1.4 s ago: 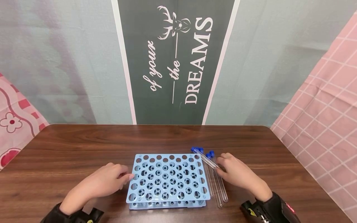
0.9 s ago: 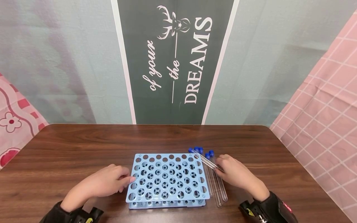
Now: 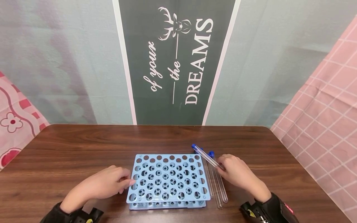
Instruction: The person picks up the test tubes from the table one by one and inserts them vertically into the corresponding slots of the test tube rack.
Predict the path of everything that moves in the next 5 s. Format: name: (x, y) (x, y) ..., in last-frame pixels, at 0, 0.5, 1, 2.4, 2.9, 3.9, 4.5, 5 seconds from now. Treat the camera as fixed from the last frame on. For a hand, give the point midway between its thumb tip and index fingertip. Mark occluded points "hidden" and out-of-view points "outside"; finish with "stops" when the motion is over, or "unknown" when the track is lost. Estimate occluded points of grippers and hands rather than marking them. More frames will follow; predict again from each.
clear test tube with blue cap: (211, 161) (213, 155) (218, 153) (228, 156) (228, 156) (228, 154) (226, 149) (217, 143)
right hand: (222, 170) (225, 166) (227, 164) (228, 166) (228, 166) (227, 164) (226, 160) (217, 153)

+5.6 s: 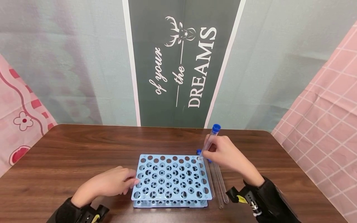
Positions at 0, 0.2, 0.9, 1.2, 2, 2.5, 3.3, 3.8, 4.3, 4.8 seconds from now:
clear test tube with blue cap: (209, 142) (204, 142) (194, 143) (190, 144) (182, 145) (178, 145) (171, 146) (166, 145) (161, 144) (158, 144)
right hand: (208, 154) (204, 153) (196, 154) (191, 154) (183, 155) (178, 156) (171, 157) (167, 156) (162, 156) (158, 155)

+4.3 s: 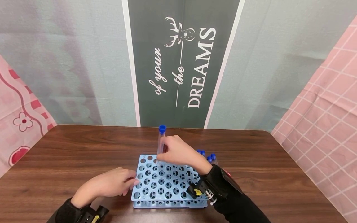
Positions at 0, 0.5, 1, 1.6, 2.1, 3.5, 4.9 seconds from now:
clear test tube with blue cap: (161, 144) (157, 144) (154, 144) (150, 144) (147, 145) (144, 145) (142, 144)
right hand: (161, 156) (158, 156) (155, 156) (150, 156) (148, 156) (146, 155) (144, 154)

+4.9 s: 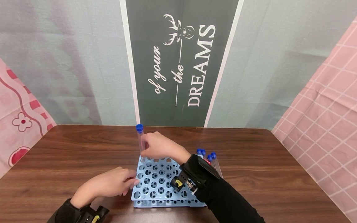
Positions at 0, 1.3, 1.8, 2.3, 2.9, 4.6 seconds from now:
clear test tube with blue cap: (142, 143) (142, 149) stops

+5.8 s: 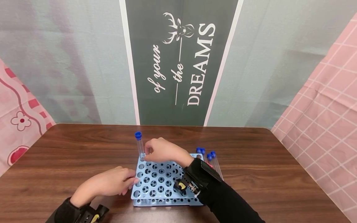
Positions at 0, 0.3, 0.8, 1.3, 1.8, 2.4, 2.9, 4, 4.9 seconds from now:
right hand: (148, 160) (149, 160) (151, 159) (157, 157) (164, 156) (174, 156) (182, 156) (195, 153) (209, 155)

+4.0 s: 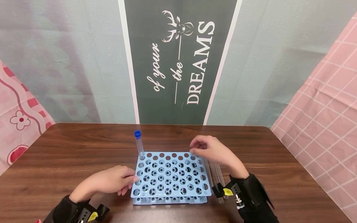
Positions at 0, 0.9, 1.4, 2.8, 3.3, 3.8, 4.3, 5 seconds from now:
right hand: (195, 152) (208, 153) (210, 154) (221, 160) (222, 164) (222, 167) (222, 169) (225, 171)

